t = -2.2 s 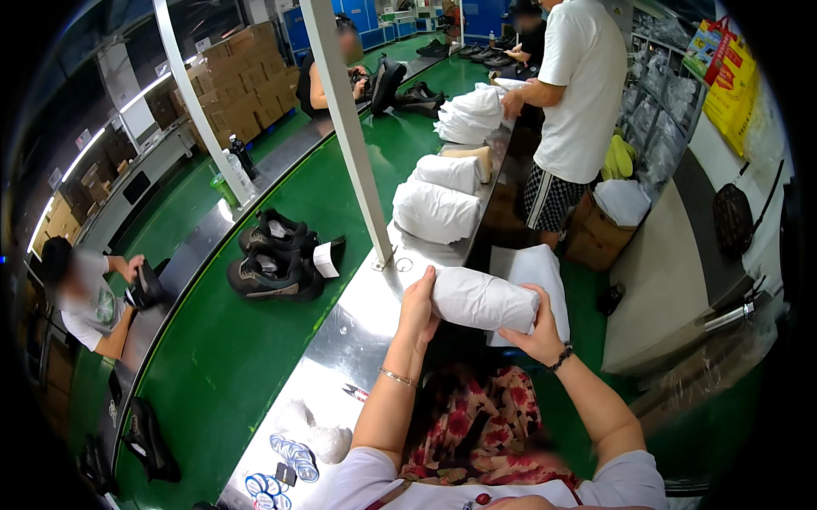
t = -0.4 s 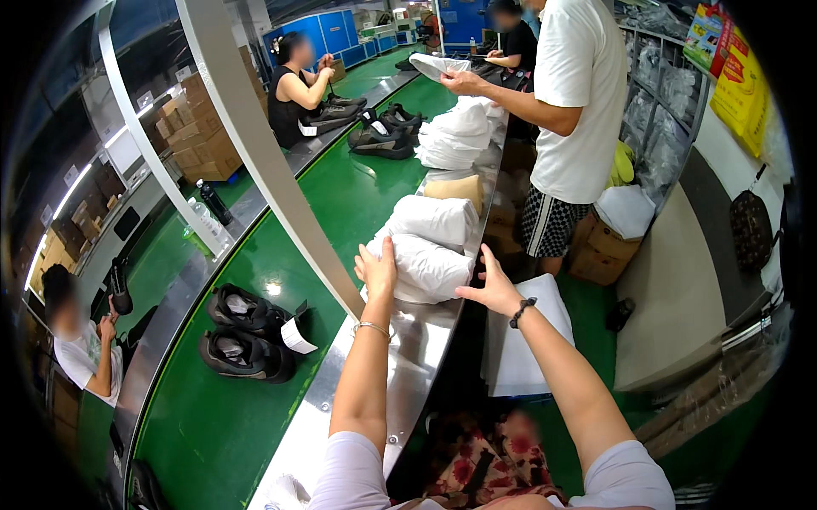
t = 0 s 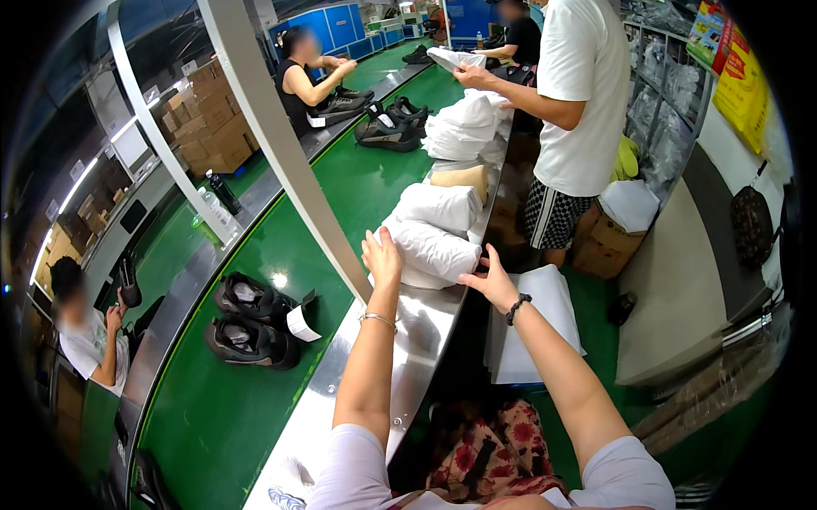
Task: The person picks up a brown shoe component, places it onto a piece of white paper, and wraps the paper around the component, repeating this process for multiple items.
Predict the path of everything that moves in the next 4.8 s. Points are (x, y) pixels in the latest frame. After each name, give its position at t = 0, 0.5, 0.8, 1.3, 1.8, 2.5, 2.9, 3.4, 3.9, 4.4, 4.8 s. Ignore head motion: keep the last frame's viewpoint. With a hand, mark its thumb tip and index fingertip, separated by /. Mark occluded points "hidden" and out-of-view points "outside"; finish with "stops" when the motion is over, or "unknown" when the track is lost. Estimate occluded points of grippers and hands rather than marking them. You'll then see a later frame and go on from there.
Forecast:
white paper-wrapped bundle: (433, 249) (434, 243) (458, 172) (436, 207) (444, 211) stops
stack of brown shoe inserts: (460, 178) (460, 178) (460, 178) (460, 178) (460, 178) (460, 185) (547, 198) (455, 352) (417, 374) (414, 384) (418, 370)
left hand: (383, 227)/(367, 230) (381, 226)/(390, 229) (385, 220)/(373, 221) (413, 192)/(400, 201) (415, 223)/(389, 210) (419, 268)/(403, 250) (463, 276)/(461, 262) (410, 336)/(428, 332) (392, 353)/(401, 354) (376, 343)/(385, 344) (336, 357)/(345, 359)
right hand: (461, 277)/(486, 245) (457, 267)/(468, 240) (483, 201)/(493, 177) (453, 221)/(468, 195) (501, 215)/(514, 202) (472, 186)/(493, 176) (579, 221)/(586, 206) (496, 356)/(480, 345) (405, 346)/(414, 313) (375, 326)/(381, 309) (384, 315)/(388, 313)

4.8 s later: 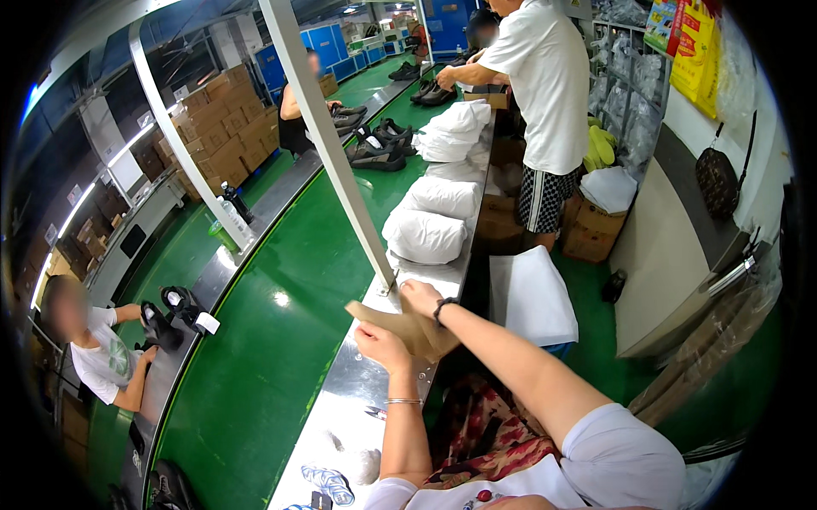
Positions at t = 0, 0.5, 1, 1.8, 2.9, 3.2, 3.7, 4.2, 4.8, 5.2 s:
stack of brown shoe inserts: (435, 334) (423, 327) (407, 301) stops
stack of brown shoe inserts: (389, 325) (362, 320) (329, 325) (482, 331) (463, 127) (444, 115) (451, 164) (489, 287) (476, 279) (479, 279)
white wrapping paper sheet: hidden hidden hidden (536, 286) (530, 296) (530, 295) (544, 281) (542, 299) (519, 346) (522, 340)
left hand: (366, 320)/(373, 324) (340, 325)/(349, 323) (304, 347)/(311, 340) (443, 325)/(454, 322) (446, 124)/(449, 125) (426, 110)/(428, 107) (428, 159)/(432, 158) (481, 288)/(477, 273) (491, 312)/(490, 300) (492, 316)/(491, 305)
right hand: (402, 288)/(404, 289) (408, 323)/(421, 285) (402, 336)/(394, 316) (514, 374)/(507, 328) (526, 308)/(526, 304) (537, 298)/(536, 301) (556, 270)/(555, 269) (542, 305)/(537, 307) (493, 299)/(500, 268) (508, 283)/(506, 268)

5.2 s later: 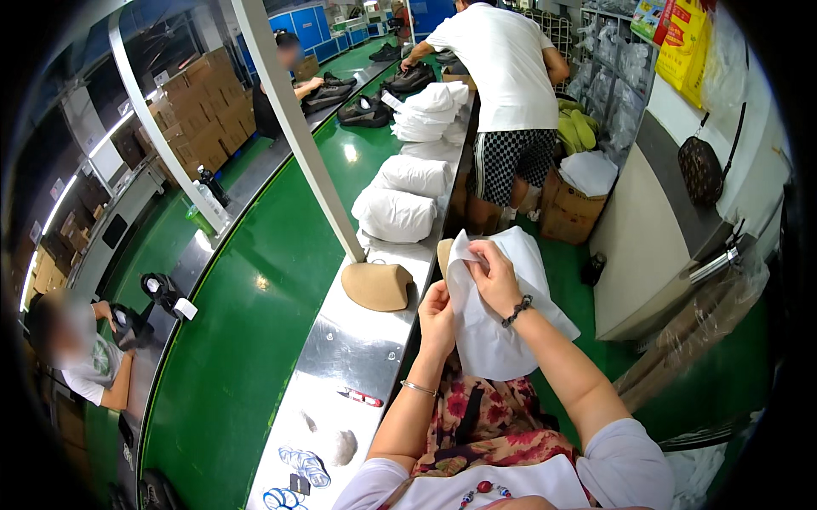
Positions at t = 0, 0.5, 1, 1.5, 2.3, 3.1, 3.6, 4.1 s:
stack of brown shoe inserts: (446, 258) (455, 259) (458, 255) (460, 236) hidden hidden hidden hidden
white wrapping paper sheet: (490, 319) (503, 325) (500, 328) (490, 322) (481, 318) (480, 318) (449, 295) (431, 274)
left hand: (459, 295)/(457, 283) (469, 300)/(466, 286) (461, 299)/(460, 281) (468, 289)/(441, 271) (440, 293)/(455, 281) (447, 301)/(461, 284) (412, 279)/(426, 265) (398, 270)/(420, 252)
right hand: (474, 262)/(472, 247) (459, 289)/(464, 227) (457, 284)/(463, 227) (441, 260)/(483, 209) (471, 275)/(464, 265) (476, 260)/(465, 251) (488, 331)/(479, 274) (476, 287)/(486, 270)

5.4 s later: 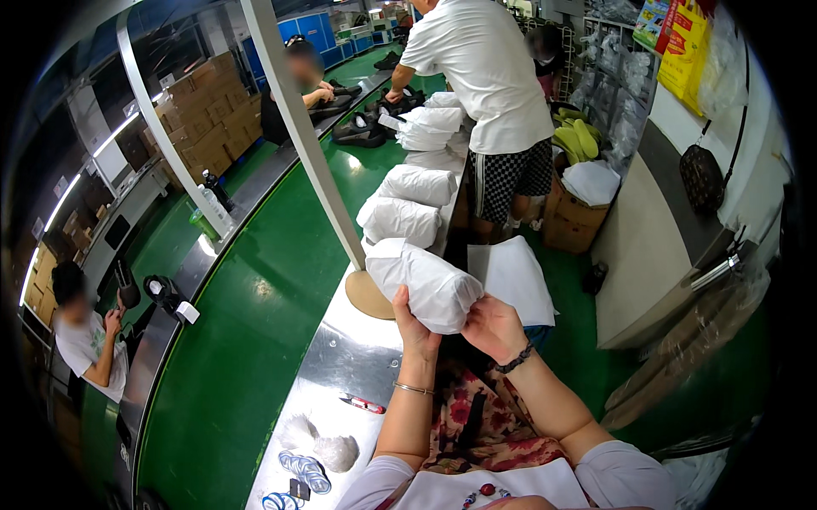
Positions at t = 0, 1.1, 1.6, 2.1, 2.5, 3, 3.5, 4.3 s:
white wrapping paper sheet: (425, 286) (465, 269) (469, 308) (471, 311) (460, 250) (410, 210) stops
left hand: (399, 286)/(417, 266) (423, 290)/(401, 278) (412, 280)/(415, 280) (410, 283)/(414, 283) (394, 240)/(403, 253) (364, 191)/(357, 204) (365, 202)/(374, 218) (383, 216)/(355, 221)
right hand: (481, 295)/(465, 286) (476, 303)/(508, 266) (496, 334)/(512, 290) (496, 335)/(515, 288) (477, 273)/(494, 236) (423, 226)/(440, 194) (415, 228)/(429, 197) (421, 229)/(445, 186)

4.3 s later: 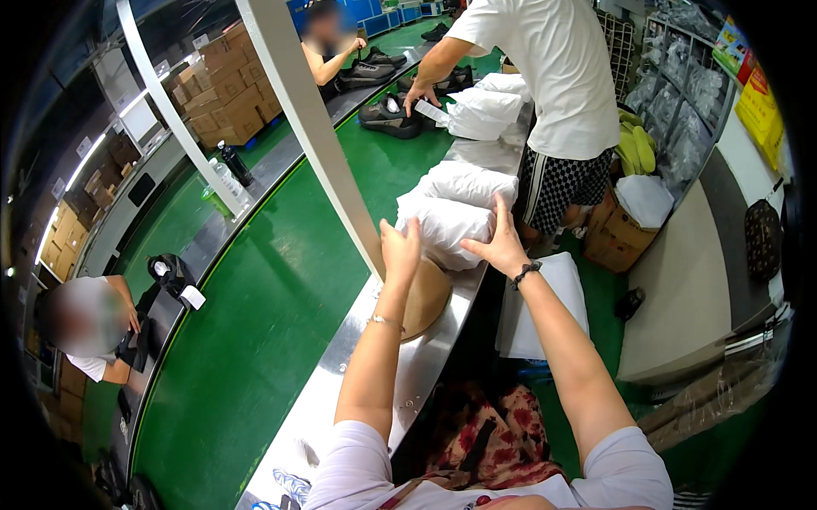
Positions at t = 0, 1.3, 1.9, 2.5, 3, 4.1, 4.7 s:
stack of brown shoe inserts: (424, 298) (421, 343) (411, 327) (394, 348) (380, 359) (381, 362) (388, 356)
left hand: (418, 221)/(384, 221) (396, 320)/(403, 322) (395, 319)/(405, 326) (357, 339)/(366, 351) (346, 347)/(354, 357) (345, 351)/(350, 356) (350, 356)/(357, 359)
right hand: (463, 245)/(499, 195) (433, 350)/(451, 314) (415, 343)/(420, 312) (458, 288)/(464, 243) (495, 72)/(490, 57) (479, 78)/(469, 70) (478, 81)/(471, 71)

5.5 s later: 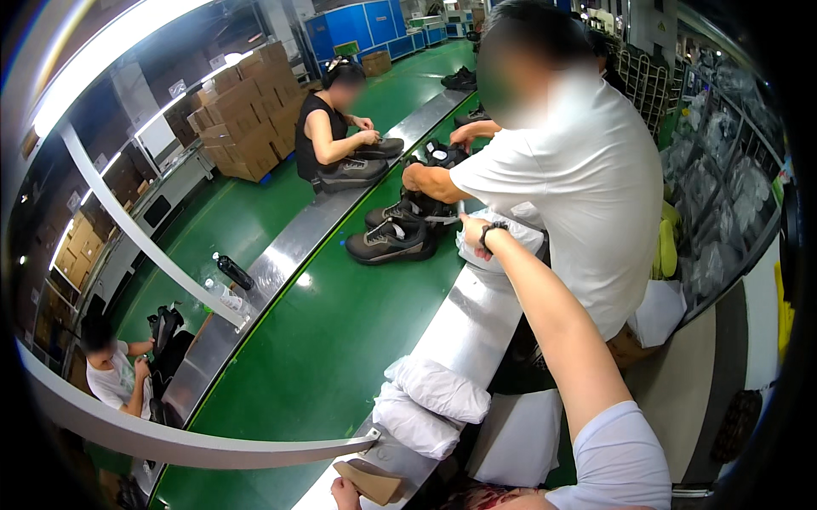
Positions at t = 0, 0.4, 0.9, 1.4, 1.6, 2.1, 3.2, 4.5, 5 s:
stack of brown shoe inserts: (369, 481) (373, 478) (378, 483) outside outside (375, 502) (369, 494) outside outside
left hand: (347, 476)/(349, 475) (352, 476)/(355, 475) (356, 481)/(359, 482) outside outside (359, 494)/(367, 494) (350, 496)/(354, 491) outside outside
right hand: (471, 237)/(466, 232) (471, 265)/(457, 236) (449, 320)/(437, 302) outside/(375, 488) outside/(376, 489) (353, 484)/(366, 458) (472, 240)/(469, 227) outside outside/(363, 509)

